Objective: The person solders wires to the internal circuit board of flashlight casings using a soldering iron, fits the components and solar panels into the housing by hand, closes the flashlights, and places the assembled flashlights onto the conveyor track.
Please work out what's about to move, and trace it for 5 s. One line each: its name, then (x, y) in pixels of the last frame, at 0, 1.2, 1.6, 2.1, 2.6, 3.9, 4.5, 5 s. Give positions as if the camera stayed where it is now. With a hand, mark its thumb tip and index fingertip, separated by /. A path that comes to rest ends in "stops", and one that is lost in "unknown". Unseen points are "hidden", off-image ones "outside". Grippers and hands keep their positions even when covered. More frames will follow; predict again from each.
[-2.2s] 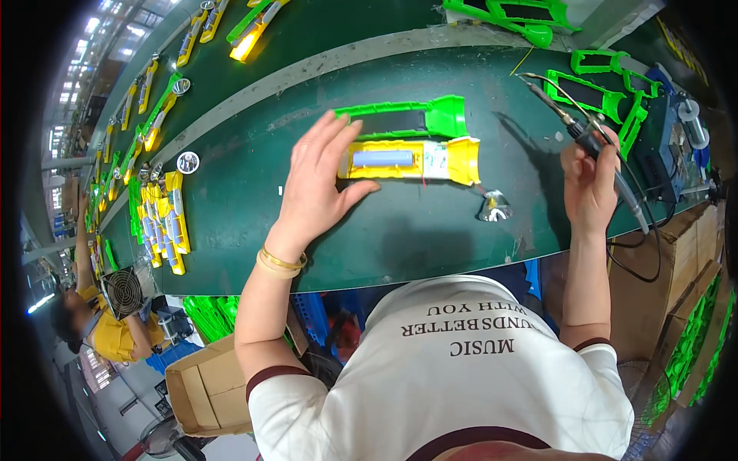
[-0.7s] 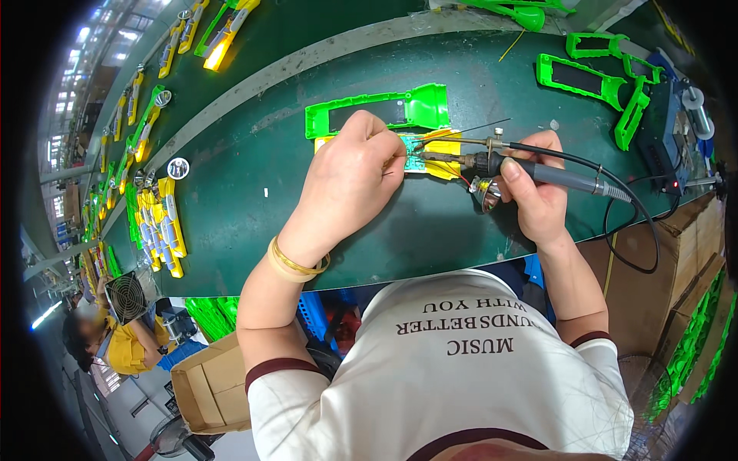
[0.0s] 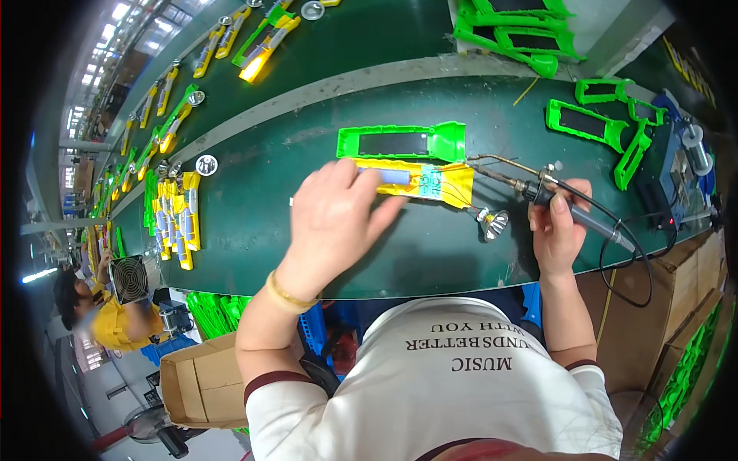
soldering iron with solder feeder: (553, 202) (518, 209) (541, 200) (579, 159) (579, 179) (543, 155) (526, 146) (539, 140)
yellow flashlight casing with battery and circuit board: (406, 181) (420, 175) (421, 176) (388, 176) (417, 186) (419, 203) (421, 203) (405, 201)
green flashlight cover with solar panel: (401, 143) (401, 143) (401, 143) (401, 143) (401, 143) (429, 162) (432, 165) (418, 166)
left hand: (386, 199)/(371, 189) (403, 200)/(416, 192) (407, 196)/(417, 189) (478, 167)/(485, 156) (417, 167)/(423, 162) (422, 168)/(424, 163) (421, 170)/(421, 159) (409, 196)/(406, 164)
right hand: (557, 197)/(561, 190) (510, 208)/(527, 197) (549, 197)/(549, 187) (600, 171)/(595, 151) (589, 180)/(583, 169) (547, 154)/(549, 148) (523, 140)/(523, 131) (543, 136)/(544, 131)

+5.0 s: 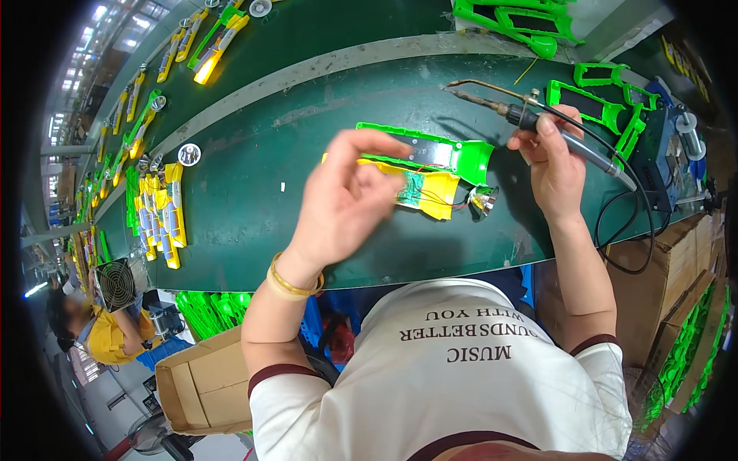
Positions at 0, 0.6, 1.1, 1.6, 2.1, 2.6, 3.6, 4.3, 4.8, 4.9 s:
soldering iron with solder feeder: (540, 124) (482, 148) (463, 159) (603, 125) (601, 120) (495, 92) (556, 130) (513, 146) (581, 173) (568, 181)
green flashlight cover with solar panel: (424, 152) (424, 152) (424, 152) (402, 159) (397, 157) (250, 15) stops
green flashlight cover with solar panel: (585, 106) (585, 106) (585, 106) (570, 99) (396, 107) (399, 104) (467, 94) (409, 147) (397, 144) (397, 144)
yellow flashlight casing with battery and circuit board: hidden hidden hidden outside outside outside outside (398, 205) (398, 188) (398, 188)
left hand: (399, 187)/(395, 150) (365, 146)/(366, 141) (356, 152)/(363, 148) (339, 158)/(343, 154) (334, 162)/(341, 154) (348, 142)/(351, 127) outside (367, 219)/(375, 177) (368, 209)/(372, 173) (390, 204)/(395, 183)
right hand: (545, 121)/(545, 115) (469, 147)/(487, 138) (447, 161)/(465, 149) (618, 133)/(615, 116) (616, 120)/(609, 99) (499, 87)/(488, 76) (578, 140)/(568, 126) (530, 146)/(514, 133) (604, 182)/(593, 168) (591, 187)/(581, 171)

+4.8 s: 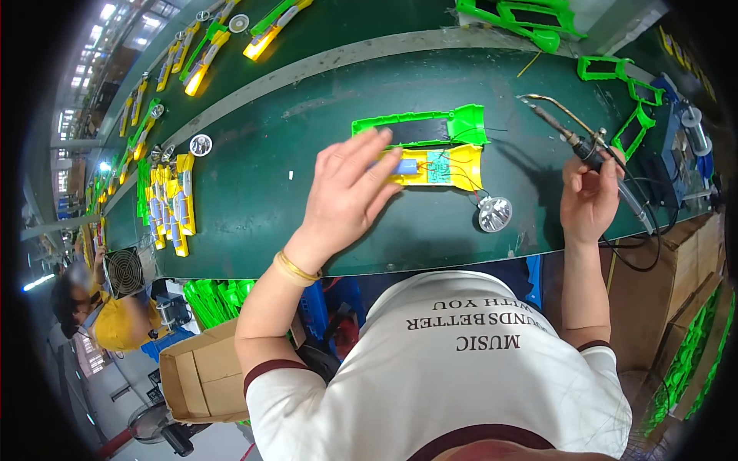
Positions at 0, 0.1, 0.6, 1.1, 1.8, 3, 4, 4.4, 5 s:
soldering iron with solder feeder: (590, 156) (579, 162) (529, 189) (522, 191) (542, 180) (560, 190) (538, 189) (526, 197) (544, 184)
left hand: (392, 188)/(399, 152) (413, 184)/(421, 161) (422, 175)/(421, 166) (420, 174)/(419, 167) (422, 166)/(420, 162) (405, 215)/(397, 205) (408, 184)/(419, 176) stops
right hand: (612, 163)/(601, 152) (600, 166)/(590, 153) (532, 190)/(546, 179) (515, 192)/(532, 181) (549, 174)/(556, 169) (553, 183)/(557, 175) (542, 187)/(551, 179) (527, 198)/(542, 184) (553, 180)/(558, 172)

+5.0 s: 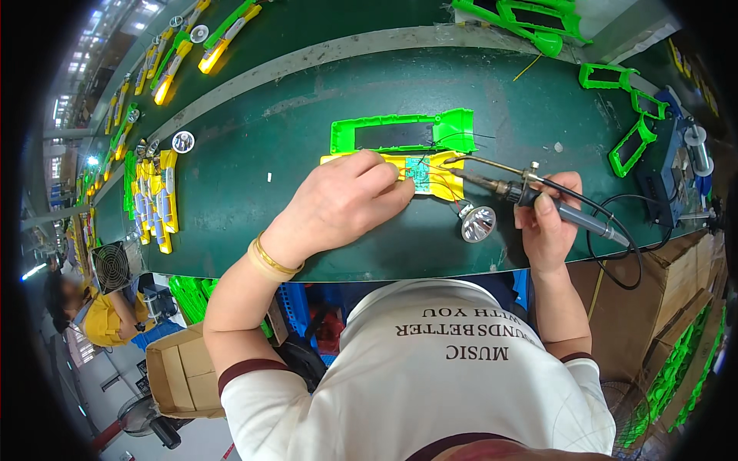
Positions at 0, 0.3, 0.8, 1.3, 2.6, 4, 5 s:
soldering iron with solder feeder: (533, 199) (557, 194) (550, 205) (537, 203) (516, 206) (575, 198) (553, 191)
green flashlight cover with solar panel: (402, 135) (402, 135) (402, 135) (402, 135) (402, 135) (402, 135) (413, 160)
yellow flashlight casing with battery and circuit board: (401, 174) (408, 177) (408, 177) (396, 176) (403, 169) (414, 177) (385, 197)
left hand: (386, 196)/(406, 186) (409, 151)/(405, 142) (385, 201)/(380, 179) (381, 193)/(391, 187) (386, 195)/(402, 186) (427, 168)/(421, 149) (416, 180)/(418, 173)
right hand: (543, 198)/(549, 188) (571, 196)/(571, 185) (563, 207)/(564, 192) (541, 206)/(549, 192) (503, 206)/(522, 192) (587, 193)/(581, 189) (559, 187)/(561, 178)

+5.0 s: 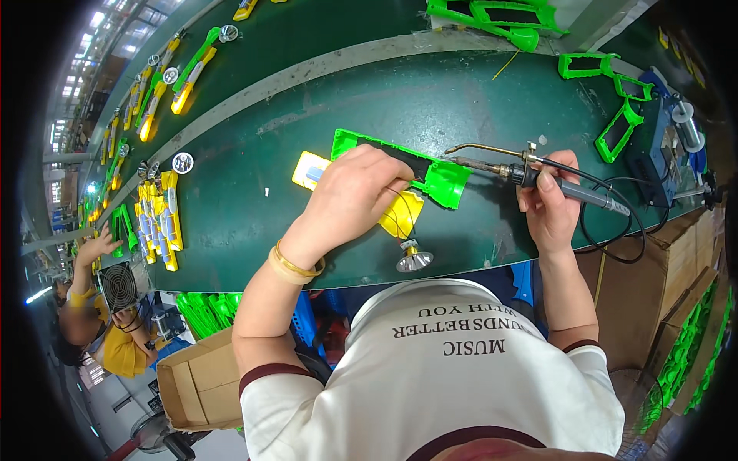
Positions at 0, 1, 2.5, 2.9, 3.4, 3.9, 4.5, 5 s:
soldering iron with solder feeder: (539, 181) (529, 206) (511, 165) (529, 210) (509, 209) (547, 197) (508, 161) (504, 168)
green flashlight cover with solar panel: (400, 164) (416, 168) (414, 174) (419, 176) (424, 180) (426, 177) (419, 174) (415, 181)
yellow flashlight casing with battery and circuit board: (375, 201) (387, 210) stops
right hand: (543, 176)/(546, 167) (518, 203)/(535, 192) (512, 163)/(520, 151) (527, 212)/(545, 200) (497, 216)/(518, 203) (553, 198)/(555, 181) (513, 160)/(514, 149) (510, 170)/(512, 161)

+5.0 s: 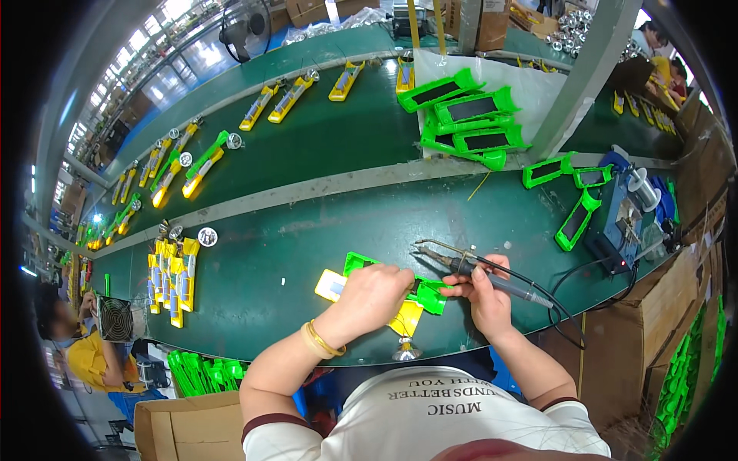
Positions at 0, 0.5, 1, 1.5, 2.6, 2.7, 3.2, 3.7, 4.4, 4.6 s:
soldering iron with solder feeder: (473, 271) (475, 274) (480, 264) (444, 277) (435, 282) (446, 289) (553, 233) (586, 247) (526, 257) (529, 262)
green flashlight cover with solar panel: (404, 285) (399, 282) (402, 275) (382, 272) (388, 270) (391, 272) (390, 280) (393, 280) (385, 300) (353, 241)
yellow flashlight casing with battery and circuit board: (386, 311) (386, 311) (386, 311) (386, 311) (386, 311) (386, 311) (386, 311) (386, 311) (362, 317) (344, 257)
green flashlight cover with solar panel: (577, 220) (577, 220) (577, 220) (577, 220) (577, 220) (577, 220) (543, 225) (523, 229) (463, 236) (467, 242)
left hand: (402, 291)/(401, 289) (398, 297)/(388, 293) (366, 274)/(368, 256) (352, 264)/(354, 259) (356, 268)/(357, 266) (353, 269)/(351, 267) (341, 276)/(343, 271) (345, 272)/(345, 270) (338, 323)/(345, 296) (316, 259)/(309, 232)
right hand: (477, 272)/(479, 265) (474, 274)/(479, 264) (484, 262)/(486, 255) (436, 278)/(452, 268) (421, 282)/(437, 275) (426, 286)/(441, 279) (554, 227)/(553, 215) (594, 251)/(588, 238) (543, 264)/(533, 247) (542, 268)/(533, 249)

